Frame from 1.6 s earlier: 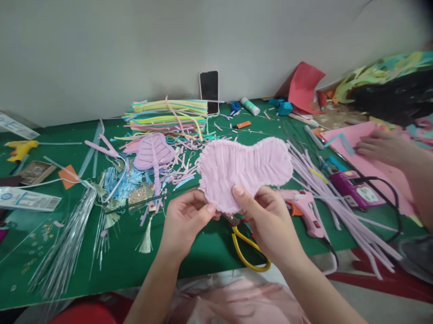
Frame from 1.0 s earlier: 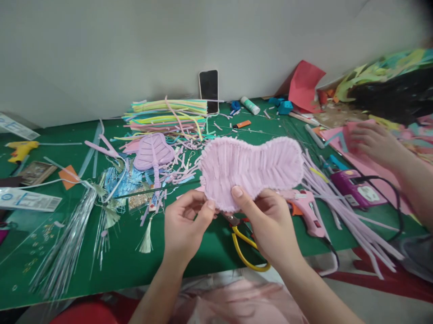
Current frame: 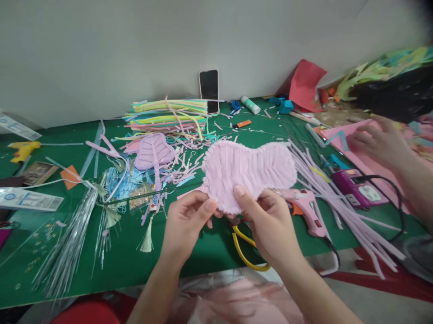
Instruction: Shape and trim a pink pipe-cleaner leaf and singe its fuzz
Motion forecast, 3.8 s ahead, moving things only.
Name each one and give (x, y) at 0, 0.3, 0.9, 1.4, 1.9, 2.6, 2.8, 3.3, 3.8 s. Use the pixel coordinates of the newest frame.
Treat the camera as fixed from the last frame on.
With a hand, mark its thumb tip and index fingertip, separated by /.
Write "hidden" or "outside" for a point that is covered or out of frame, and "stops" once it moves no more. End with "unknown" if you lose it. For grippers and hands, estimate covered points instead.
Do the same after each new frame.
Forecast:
pink pipe-cleaner leaf on a wire stem: (246, 173) (245, 173) (249, 172) (246, 171) (249, 173) (253, 172) (255, 173) (259, 174) (258, 175)
left hand: (214, 196)/(216, 211) (211, 198)/(212, 204) (211, 198)/(209, 207) (223, 208)/(218, 209) (219, 207)/(215, 211) stops
right hand: (232, 190)/(238, 205) (235, 188)/(240, 204) (232, 190)/(236, 207) (236, 187)/(236, 196) (233, 188)/(235, 205) (235, 187)/(239, 208) (233, 189)/(238, 210) (227, 190)/(231, 214) (229, 190)/(232, 215)

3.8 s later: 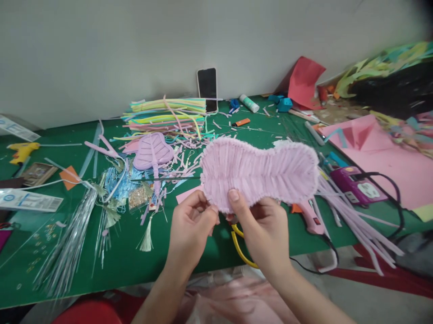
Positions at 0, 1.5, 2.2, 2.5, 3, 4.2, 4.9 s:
pink pipe-cleaner leaf on a wire stem: (257, 174) (230, 173) (230, 172) (228, 172) (219, 180) (197, 177) (201, 176)
left hand: (216, 204)/(216, 211) (216, 199)/(218, 215) (205, 185)/(199, 203) (201, 189)/(197, 204) (194, 184)/(185, 200) (163, 181)/(192, 166) (199, 198)/(193, 195)
right hand: (228, 189)/(231, 215) (234, 189)/(231, 202) (246, 175)/(245, 194) (245, 176)/(246, 195) (232, 185)/(238, 204) (216, 157)/(202, 160) (202, 176)/(199, 168)

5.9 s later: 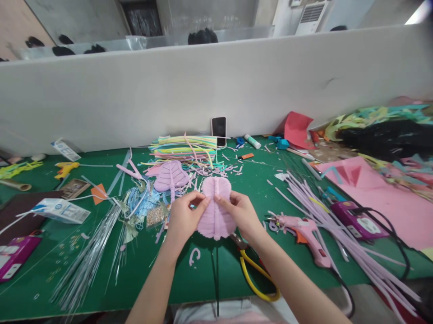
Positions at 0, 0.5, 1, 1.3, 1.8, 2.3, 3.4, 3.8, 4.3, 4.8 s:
pink pipe-cleaner leaf on a wire stem: (216, 208) (218, 215) (223, 214) (224, 215) (223, 216) (225, 216) (224, 222) (223, 223) (223, 223) (219, 219)
left hand: (210, 199)/(209, 204) (209, 194)/(204, 194) (217, 202)/(212, 189) (217, 203)/(212, 191) (217, 205)/(212, 192) (215, 201)/(209, 188) (215, 194)/(211, 199) (215, 195)/(211, 202) (219, 193)/(213, 199) (201, 182)/(209, 188)
right hand: (213, 199)/(213, 200) (216, 202)/(214, 204) (221, 201)/(218, 202) (221, 201)/(218, 202) (221, 202)/(217, 202) (226, 196)/(219, 198) (223, 199)/(218, 206) stops

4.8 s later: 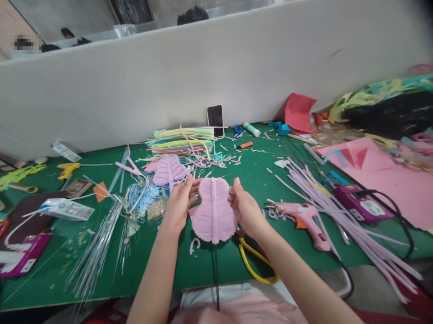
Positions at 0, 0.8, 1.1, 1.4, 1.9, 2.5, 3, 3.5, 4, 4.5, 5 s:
pink pipe-cleaner leaf on a wire stem: (214, 211) (211, 198) (195, 190) (199, 192) (209, 187) (217, 195) (222, 195) stops
pink hot glue gun: (306, 216) (306, 216) (306, 214) (301, 211) (256, 160) (248, 158) stops
orange lighter: (246, 145) (246, 145) (246, 145) (246, 145) (246, 145) (246, 145) (246, 145) (246, 145) (259, 143) (243, 178) (247, 183)
single pink pipe cleaner: hidden hidden hidden hidden hidden (311, 221) (239, 173) (199, 174) (192, 174) (194, 174) (200, 177)
left hand: (195, 174)/(205, 180) (210, 200)/(210, 190) (194, 194)/(196, 185) (198, 194)/(199, 184) (202, 181)/(210, 179) (215, 193)/(209, 185) (244, 177)/(249, 183) (197, 177)/(199, 178) (191, 177)/(193, 179) (194, 180)/(194, 181) (193, 181)/(199, 175)

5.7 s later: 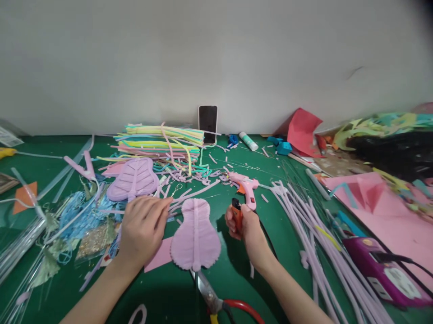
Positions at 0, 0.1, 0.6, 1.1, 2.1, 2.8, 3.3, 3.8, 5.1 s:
orange lighter: (237, 216) (236, 215) (235, 214) (232, 215) (230, 213) (229, 213) (233, 213) (226, 220) (218, 221)
single pink pipe cleaner: (173, 204) (174, 205) (181, 205) (185, 215) (185, 213) (185, 214) (176, 209) (171, 219) (188, 218)
left hand: (166, 208)/(173, 202) (166, 209)/(174, 202) (171, 213)/(178, 206) (180, 219)/(182, 217) (179, 219)/(182, 219) (181, 220)/(182, 227) (176, 211)/(175, 222) (189, 216)/(185, 225) (213, 221)/(208, 230)
right hand: (239, 201)/(229, 220) (237, 201)/(229, 221) (232, 206)/(231, 220) (230, 215)/(232, 221) (229, 212)/(230, 220) (227, 211)/(232, 221) (234, 201)/(220, 211) (227, 209)/(217, 218) (214, 222)/(217, 242)

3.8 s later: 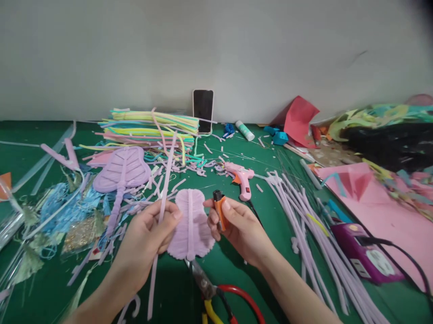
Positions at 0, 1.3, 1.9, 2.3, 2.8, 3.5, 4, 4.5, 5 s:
orange lighter: (221, 211) (212, 212) (211, 213) (211, 214) (210, 215) (232, 211) (252, 194) (237, 189) (255, 196)
single pink pipe cleaner: (162, 212) (181, 210) (180, 210) (180, 211) (180, 211) (186, 209) (209, 226) (174, 198) (186, 201)
left hand: (182, 207)/(178, 217) (207, 212)/(202, 221) (206, 213)/(197, 223) (205, 216)/(197, 226) (203, 215)/(196, 225) (189, 201)/(187, 220) (204, 235)/(197, 253) (159, 209)/(159, 220) (164, 214)/(159, 229)
right hand: (222, 199)/(211, 209) (208, 213)/(212, 233) (206, 215)/(208, 233) (207, 216)/(208, 234) (206, 218)/(209, 235) (231, 196)/(221, 209) (233, 190)/(234, 201) (234, 191)/(222, 194) (234, 189)/(232, 193)

